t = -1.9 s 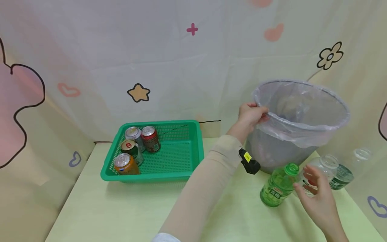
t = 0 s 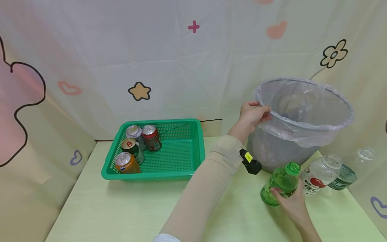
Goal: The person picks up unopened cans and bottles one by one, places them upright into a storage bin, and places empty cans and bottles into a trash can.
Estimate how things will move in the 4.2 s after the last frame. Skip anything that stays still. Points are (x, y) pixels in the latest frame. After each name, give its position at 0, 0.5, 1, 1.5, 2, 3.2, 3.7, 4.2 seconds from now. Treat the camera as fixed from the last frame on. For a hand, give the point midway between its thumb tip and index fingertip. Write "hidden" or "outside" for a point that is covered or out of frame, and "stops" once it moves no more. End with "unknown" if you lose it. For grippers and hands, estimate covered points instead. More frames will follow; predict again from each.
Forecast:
green plastic tea bottle: (281, 184) (284, 182) (298, 180) (314, 172) (330, 156) hidden hidden hidden
right hand: (278, 177) (281, 173) (291, 172) (305, 165) (316, 150) unknown

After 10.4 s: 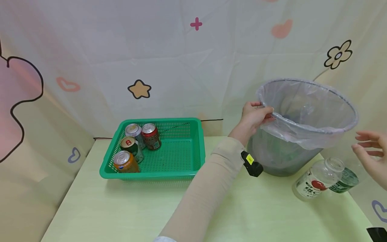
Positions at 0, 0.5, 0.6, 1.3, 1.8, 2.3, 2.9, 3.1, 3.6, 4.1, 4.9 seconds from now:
clear bottle with white and red label: (319, 179) (319, 179) (319, 179) (319, 179) (319, 179) (317, 178) (313, 177) (313, 175) (311, 173) (316, 175) (331, 171)
right hand: (345, 135) (343, 148) (342, 150) (333, 161) (328, 165) (318, 166) (311, 169) (309, 169) (307, 169) (312, 168) (324, 164)

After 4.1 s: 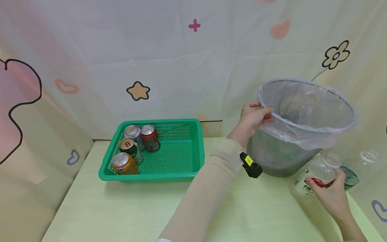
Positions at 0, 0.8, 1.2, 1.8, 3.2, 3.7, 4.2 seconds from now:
clear bottle with white and red label: (316, 175) (330, 171) (340, 167) (356, 149) hidden hidden hidden
right hand: (311, 168) (324, 164) (331, 157) (346, 139) unknown

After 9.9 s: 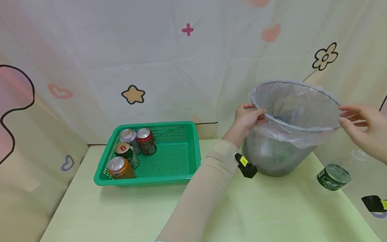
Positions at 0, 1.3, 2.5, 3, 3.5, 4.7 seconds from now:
clear water bottle with dark green label: (336, 175) (336, 175) (336, 175) (335, 175) (335, 174) (346, 162)
right hand: (332, 114) (359, 143) (336, 161) (335, 164) (333, 165) (343, 151)

